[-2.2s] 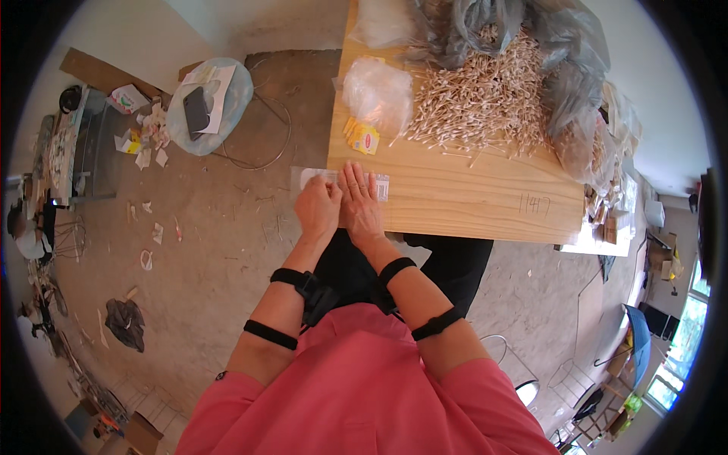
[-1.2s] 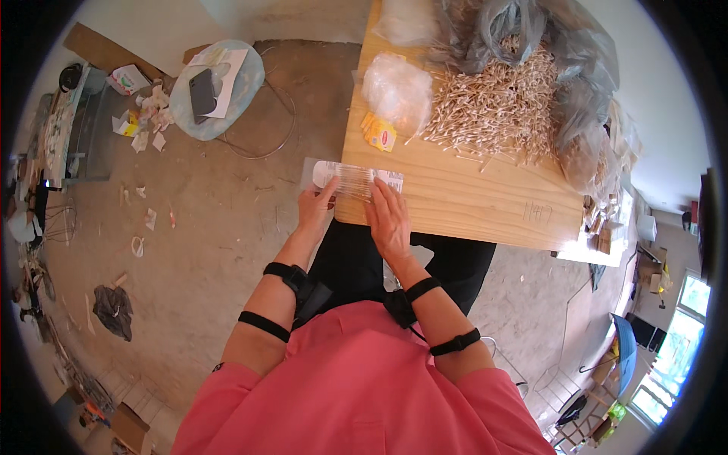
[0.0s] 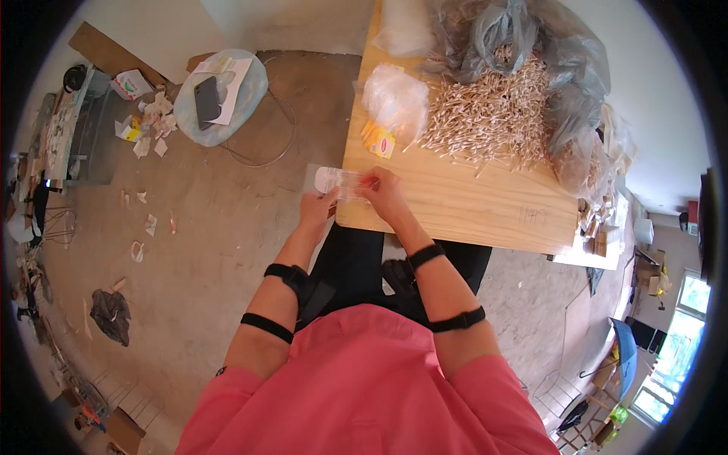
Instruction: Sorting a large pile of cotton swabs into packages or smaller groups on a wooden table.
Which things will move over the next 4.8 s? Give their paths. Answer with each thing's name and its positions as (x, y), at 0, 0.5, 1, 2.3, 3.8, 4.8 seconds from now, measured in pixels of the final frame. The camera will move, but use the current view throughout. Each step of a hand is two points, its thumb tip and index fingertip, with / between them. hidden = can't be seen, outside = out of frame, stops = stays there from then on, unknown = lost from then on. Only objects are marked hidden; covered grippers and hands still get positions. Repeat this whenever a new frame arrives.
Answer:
small yellow label card: (381, 143) (381, 143) (381, 143) (387, 144) (400, 194) (364, 272)
left hand: (337, 187)/(339, 189) (342, 189)/(338, 195) (342, 190)/(336, 196) (298, 204)/(294, 198) (376, 165)/(372, 162) (357, 271)/(360, 264)
right hand: (359, 192)/(365, 186) (371, 200)/(376, 197) (367, 198)/(374, 198) (396, 143)/(402, 150) (408, 192)/(404, 200) (378, 257)/(379, 256)

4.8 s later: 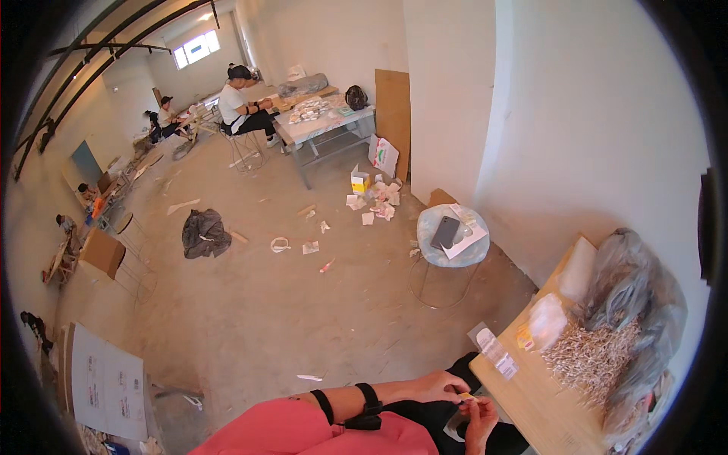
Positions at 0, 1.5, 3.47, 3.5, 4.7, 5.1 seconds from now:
small yellow label card: (466, 397) (417, 406) (424, 402) (424, 403) (462, 400) (471, 400)
left hand: (461, 394)/(463, 394) (413, 407)/(414, 409) (419, 403)/(413, 406) (420, 403)/(413, 405) (463, 401)/(452, 401) (467, 403)/(461, 401)
right hand: (474, 399)/(474, 399) (442, 440)/(448, 439) (460, 434)/(471, 426) (460, 435)/(471, 426) (472, 423)/(474, 413) (475, 406)/(472, 408)

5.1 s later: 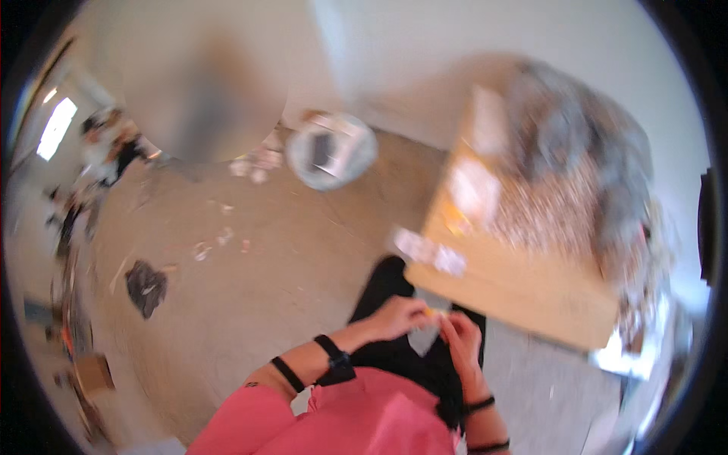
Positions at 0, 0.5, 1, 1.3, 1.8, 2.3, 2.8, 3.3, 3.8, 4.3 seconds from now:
small yellow label card: (435, 314) (447, 274) (433, 258) (424, 257) (425, 254) (425, 261) (427, 256) stops
left hand: (430, 321)/(423, 319) (388, 252)/(383, 246) (402, 243)/(402, 244) (406, 247)/(405, 247) (400, 240)/(405, 248) (408, 253)/(416, 267) (412, 254)/(418, 267) (414, 256)/(419, 269) (413, 258)/(417, 267) (417, 294)/(414, 296)
right hand: (442, 319)/(441, 321) (452, 276)/(452, 280) (439, 258)/(443, 255) (431, 256)/(436, 254) (439, 263)/(452, 246) (427, 276)/(438, 248) (428, 271)/(438, 245) (430, 269)/(440, 243) unknown

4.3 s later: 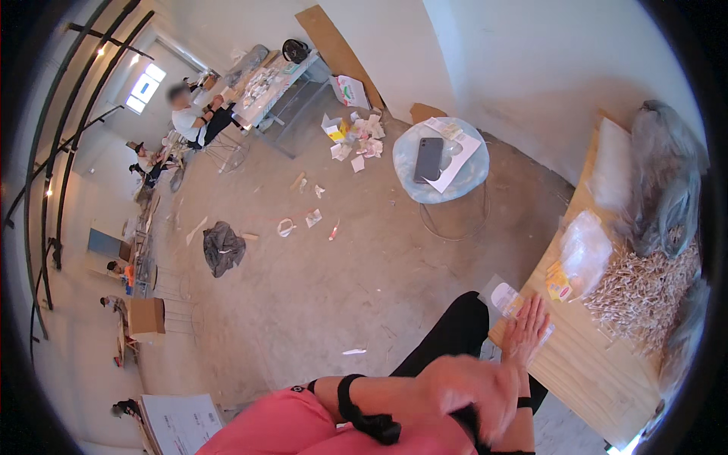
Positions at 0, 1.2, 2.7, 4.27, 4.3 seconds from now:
left hand: (481, 422)/(477, 419) outside (493, 295)/(493, 300) (487, 295)/(484, 302) (489, 293)/(486, 302)
right hand: (514, 319)/(531, 298) (507, 326)/(524, 305) (504, 318)/(523, 297) (531, 318)/(530, 311) (534, 320)/(532, 312)

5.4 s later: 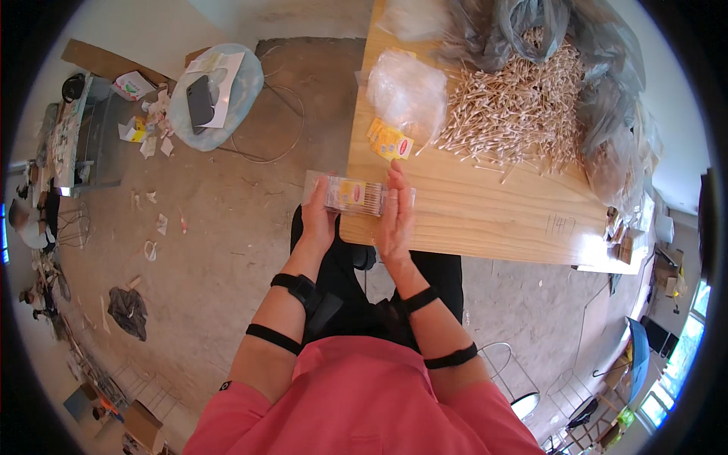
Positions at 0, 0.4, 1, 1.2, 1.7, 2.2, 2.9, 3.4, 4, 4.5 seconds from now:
left hand: (321, 178)/(335, 176) (325, 177)/(341, 175) (319, 180)/(341, 177) (319, 181)/(341, 178) (316, 180)/(338, 176) (315, 182)/(338, 178) (319, 224)/(332, 222) (352, 269)/(343, 230) (359, 263)/(351, 224) (359, 262)/(351, 223)
right hand: (392, 189)/(386, 172) (377, 189)/(373, 171) (388, 193)/(380, 179) (391, 193)/(379, 194) (386, 195)/(378, 183) (372, 192)/(369, 171) (463, 205)/(463, 192) (459, 193)/(458, 185) stops

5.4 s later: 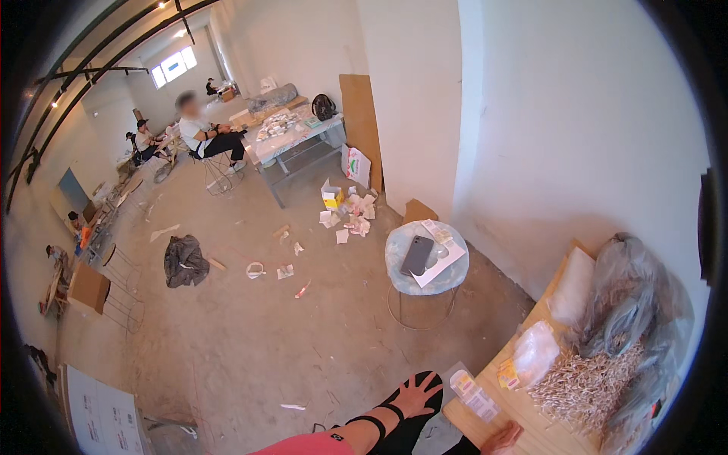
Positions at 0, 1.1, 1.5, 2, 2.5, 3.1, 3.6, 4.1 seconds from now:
left hand: (428, 411)/(440, 386) (435, 390)/(435, 374) (431, 381)/(431, 374) (432, 385)/(431, 371) (426, 398)/(430, 374) (425, 400)/(430, 375) (410, 425)/(413, 394) (410, 436)/(420, 430)

